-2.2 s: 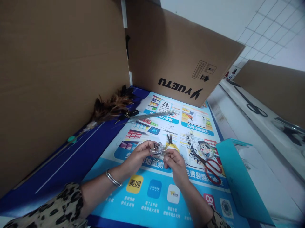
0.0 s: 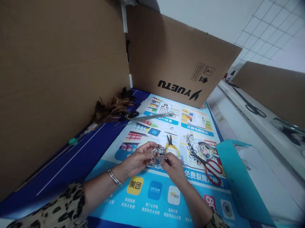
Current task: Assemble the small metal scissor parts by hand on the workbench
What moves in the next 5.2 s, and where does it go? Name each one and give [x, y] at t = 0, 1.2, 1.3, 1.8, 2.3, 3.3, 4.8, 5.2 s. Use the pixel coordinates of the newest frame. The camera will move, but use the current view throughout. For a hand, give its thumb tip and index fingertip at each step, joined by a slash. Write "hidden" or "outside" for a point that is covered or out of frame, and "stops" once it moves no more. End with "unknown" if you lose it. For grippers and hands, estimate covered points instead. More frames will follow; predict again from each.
left hand: [156, 153]/[157, 147] [155, 160]/[158, 149] [155, 159]/[158, 149] [155, 154]/[156, 147] [154, 150]/[154, 143] [158, 157]/[158, 149] [154, 159]/[157, 151] [158, 158]/[158, 151]

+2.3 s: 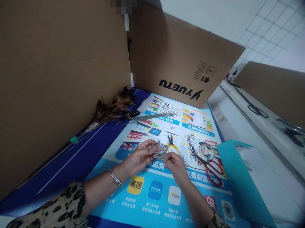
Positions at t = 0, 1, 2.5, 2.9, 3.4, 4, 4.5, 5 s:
left hand: [155, 150]/[155, 143] [160, 157]/[159, 149] [155, 158]/[158, 151] [159, 158]/[160, 151] [156, 152]/[155, 145] [158, 154]/[158, 148] [160, 160]/[160, 148] [160, 156]/[159, 145]

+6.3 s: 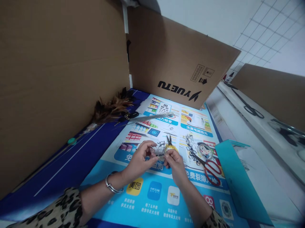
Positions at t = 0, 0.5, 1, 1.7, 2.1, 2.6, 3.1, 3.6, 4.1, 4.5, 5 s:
bunch of small silver metal parts: [159, 149] [161, 151] [161, 152] [163, 152] [161, 154] [162, 155] [163, 159] [162, 160] [161, 161] [161, 160] [163, 158]
left hand: [158, 156]/[156, 145] [159, 158]/[158, 147] [158, 158]/[159, 148] [157, 158]/[160, 153] [158, 159]/[161, 159] [158, 159]/[161, 159] [159, 160]/[162, 160] [158, 157]/[160, 159] [160, 160]/[161, 157] [159, 159]/[160, 160] [159, 162]/[159, 165]

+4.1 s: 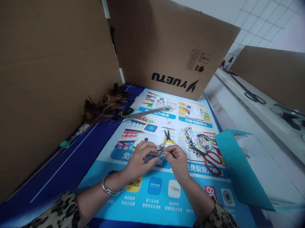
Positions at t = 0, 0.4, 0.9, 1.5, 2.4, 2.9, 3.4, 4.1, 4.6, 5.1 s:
bunch of small silver metal parts: [158, 156] [158, 156] [159, 153] [158, 151] [150, 152] [151, 152] [154, 154] [154, 154] [155, 154] [154, 157]
left hand: [157, 156]/[158, 153] [156, 155]/[157, 156] [155, 158]/[156, 161] [154, 156]/[154, 158] [153, 152]/[154, 150] [153, 154]/[155, 151] [154, 154]/[155, 151] [155, 156]/[156, 152] [155, 154]/[155, 151] [155, 156]/[160, 148]
right hand: [166, 152]/[167, 152] [165, 153]/[166, 153] [165, 153]/[165, 150] [165, 154]/[165, 153] [164, 155]/[159, 153] [163, 156]/[160, 156] [165, 155]/[161, 156] [162, 157]/[162, 154] [164, 155]/[164, 153] [164, 156]/[164, 154]

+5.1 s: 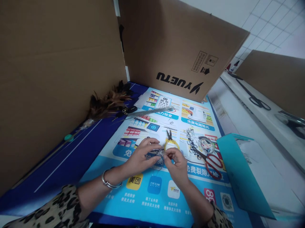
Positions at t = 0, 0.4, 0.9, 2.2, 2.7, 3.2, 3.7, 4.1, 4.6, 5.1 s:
bunch of small silver metal parts: [158, 157] [158, 159] [158, 163] [152, 147] stops
yellow-handled pliers: [170, 139] [170, 139] [170, 139] [175, 142] [169, 152] [162, 152] [168, 152] [164, 153] stops
small dark metal piece: hidden hidden hidden [162, 150] [154, 144] [151, 141] stops
left hand: [158, 156]/[162, 148] [158, 157]/[161, 155] [160, 157]/[159, 158] [157, 153]/[158, 156] [153, 145]/[154, 147] [149, 140]/[151, 142] [149, 138]/[151, 141] [149, 141]/[152, 143] stops
right hand: [166, 156]/[166, 154] [164, 157]/[165, 156] [165, 158]/[166, 159] [178, 150]/[178, 140] [167, 158]/[166, 148] [162, 161]/[164, 149] [167, 160]/[168, 149] [165, 160]/[166, 149] [163, 159]/[165, 149] [162, 160]/[165, 149]

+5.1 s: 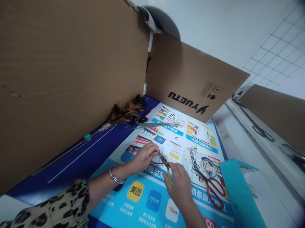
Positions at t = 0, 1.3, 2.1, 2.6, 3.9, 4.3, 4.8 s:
yellow-handled pliers: [167, 165] [167, 166] [166, 167] [165, 168] [165, 165] [164, 166] [178, 162]
small dark metal piece: [159, 153] [158, 153] [159, 155] [159, 156] [159, 154] [158, 155] [161, 161]
right hand: [166, 174]/[170, 163] [165, 173]/[168, 166] [162, 176]/[168, 165] [162, 176]/[166, 170] [163, 173]/[167, 164] [160, 175]/[166, 167] [173, 168]/[178, 159]

